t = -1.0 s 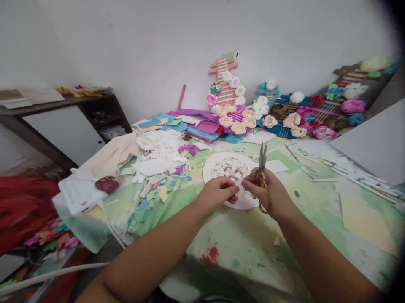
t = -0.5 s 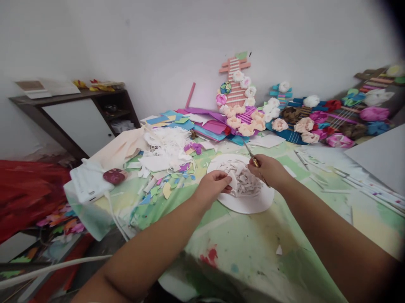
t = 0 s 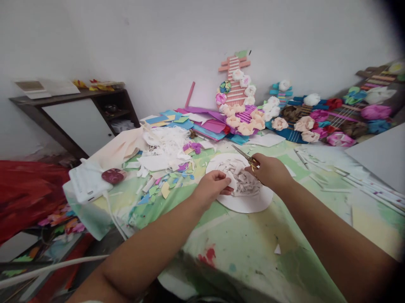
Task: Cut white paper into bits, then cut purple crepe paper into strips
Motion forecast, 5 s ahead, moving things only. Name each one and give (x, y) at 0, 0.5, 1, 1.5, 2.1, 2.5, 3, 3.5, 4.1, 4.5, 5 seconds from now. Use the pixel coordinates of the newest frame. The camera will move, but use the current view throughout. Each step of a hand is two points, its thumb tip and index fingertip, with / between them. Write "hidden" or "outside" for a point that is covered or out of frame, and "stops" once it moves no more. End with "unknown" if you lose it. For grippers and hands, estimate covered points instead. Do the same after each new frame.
gold-handled scissors: (252, 162) (268, 180) (252, 200) (250, 201) (248, 205) (249, 206) (249, 205) (250, 206) (272, 177) (266, 165) (252, 157)
small white paper piece: (230, 176) (227, 176) (230, 173) (231, 177) (235, 180) (237, 180) (238, 181) (238, 182) (243, 183) (229, 177) (232, 180)
left hand: (232, 180)/(228, 180) (231, 179)/(225, 173) (231, 179)/(226, 178) (237, 181)/(238, 187) (239, 186)/(236, 193) (239, 187)/(235, 195) (240, 188)/(237, 197) (240, 189)/(237, 196) (243, 191)/(240, 196) (230, 184)/(226, 187) (232, 184)/(225, 181)
right hand: (249, 168)/(253, 166) (256, 185)/(261, 183) (244, 203)/(251, 207) (241, 204)/(249, 210) (241, 206)/(247, 214) (243, 206)/(247, 213) (241, 208)/(245, 215) (242, 208)/(248, 216) (254, 184)/(259, 176) (254, 174)/(259, 167) (244, 160)/(250, 159)

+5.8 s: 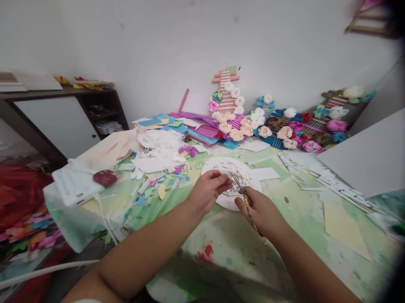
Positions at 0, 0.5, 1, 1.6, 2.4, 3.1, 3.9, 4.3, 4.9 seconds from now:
gold-handled scissors: (245, 196) (240, 194) (238, 195) (241, 196) (238, 197) (239, 196) (259, 187) (253, 193) (248, 165)
small white paper piece: (227, 174) (223, 172) (223, 171) (226, 174) (231, 176) (229, 174) (213, 171) (237, 189) (222, 174)
left hand: (227, 176)/(225, 176) (225, 174)/(223, 174) (225, 174)/(222, 175) (229, 177)/(228, 178) (239, 182)/(237, 181) (232, 175)/(237, 180) (214, 167)/(217, 171) (236, 193)/(236, 201) (229, 176)/(220, 189)
right hand: (237, 198)/(240, 199) (232, 196)/(240, 202) (230, 195)/(237, 201) (232, 196)/(240, 205) (233, 195)/(239, 205) (234, 198)/(238, 204) (249, 188)/(249, 196) (242, 192)/(242, 189) (239, 166)/(246, 167)

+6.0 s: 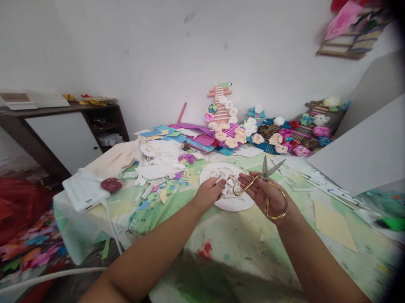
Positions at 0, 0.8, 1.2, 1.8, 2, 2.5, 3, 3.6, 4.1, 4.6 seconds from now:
gold-handled scissors: (264, 178) (240, 201) (237, 204) (245, 198) (251, 195) (249, 197) (267, 165) (251, 162) (236, 165) (261, 155)
small white paper piece: (220, 178) (227, 184) (227, 186) (228, 184) (227, 186) (229, 182) hidden hidden hidden hidden
left hand: (225, 180)/(224, 190) (231, 186)/(229, 198) (231, 189)/(227, 200) (228, 188)/(227, 192) (225, 187)/(226, 193) (231, 185)/(229, 196) (228, 179)/(224, 182) (225, 171)/(219, 174) (220, 170)/(217, 174) (208, 165)/(207, 169)
right hand: (258, 178)/(254, 174) (233, 203)/(232, 197) (230, 206)/(233, 212) (239, 195)/(238, 207) (243, 194)/(241, 202) (242, 200)/(242, 199) (262, 168)/(265, 165) (246, 164)/(246, 162) (235, 170)/(234, 166) (251, 159)/(253, 154)

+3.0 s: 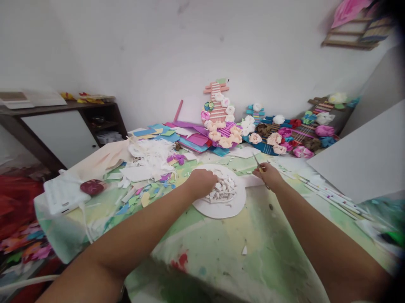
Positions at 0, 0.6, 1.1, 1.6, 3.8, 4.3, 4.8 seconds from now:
gold-handled scissors: (260, 168) (243, 164) (224, 168) (249, 159) (301, 223) hidden hidden
small white paper piece: hidden hidden hidden hidden (202, 168) (160, 161) (126, 197)
left hand: (214, 184)/(210, 186) (211, 175)/(207, 178) (206, 174)/(204, 177) (193, 168)/(193, 172) (207, 168)/(205, 168) (167, 156)/(166, 160) (129, 195)/(131, 190)
right hand: (254, 172)/(258, 168) (237, 167)/(238, 164) (223, 174)/(223, 169) (238, 163)/(241, 158) (286, 220)/(288, 215) unknown

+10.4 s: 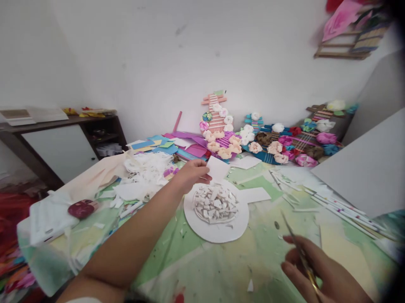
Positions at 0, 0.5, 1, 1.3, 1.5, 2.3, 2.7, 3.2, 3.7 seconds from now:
gold-handled scissors: (304, 259) (258, 225) (245, 227) (243, 227) (243, 230) (239, 233) (237, 228) (238, 229) (241, 228)
white rectangular paper card: (218, 170) (233, 199) (220, 210) (220, 213) (219, 212) (216, 215) (214, 212) stops
left hand: (211, 170)/(209, 169) (230, 204)/(229, 198) (227, 208)/(228, 210) (226, 211)/(226, 215) (224, 211)/(225, 214) (222, 215)/(223, 216) (221, 212)/(222, 213) (221, 213)/(223, 214) (219, 209)/(219, 210)
right hand: (281, 265)/(281, 244) (246, 223)/(247, 222) (236, 230)/(244, 240) (236, 231)/(245, 243) (236, 233)/(244, 243) (231, 237)/(242, 247) (229, 230)/(239, 242) (230, 233)/(241, 244) (234, 236)/(240, 234)

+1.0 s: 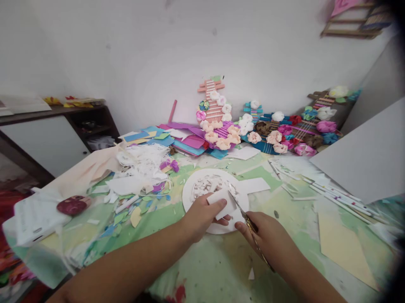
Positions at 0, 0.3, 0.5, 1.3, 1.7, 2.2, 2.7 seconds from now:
gold-handled scissors: (247, 219) (245, 219) (245, 221) (241, 225) (238, 220) (239, 220) (243, 220)
left hand: (228, 201)/(229, 202) (228, 204)/(228, 208) (225, 203)/(226, 206) (224, 208)/(224, 208) (222, 204)/(223, 206) (222, 206)/(224, 206) (220, 201)/(220, 203)
right hand: (238, 222)/(246, 231) (238, 223)/(247, 234) (238, 225)/(246, 234) (233, 229)/(243, 238) (230, 222)/(241, 233) (231, 225)/(242, 235) (235, 228)/(241, 226)

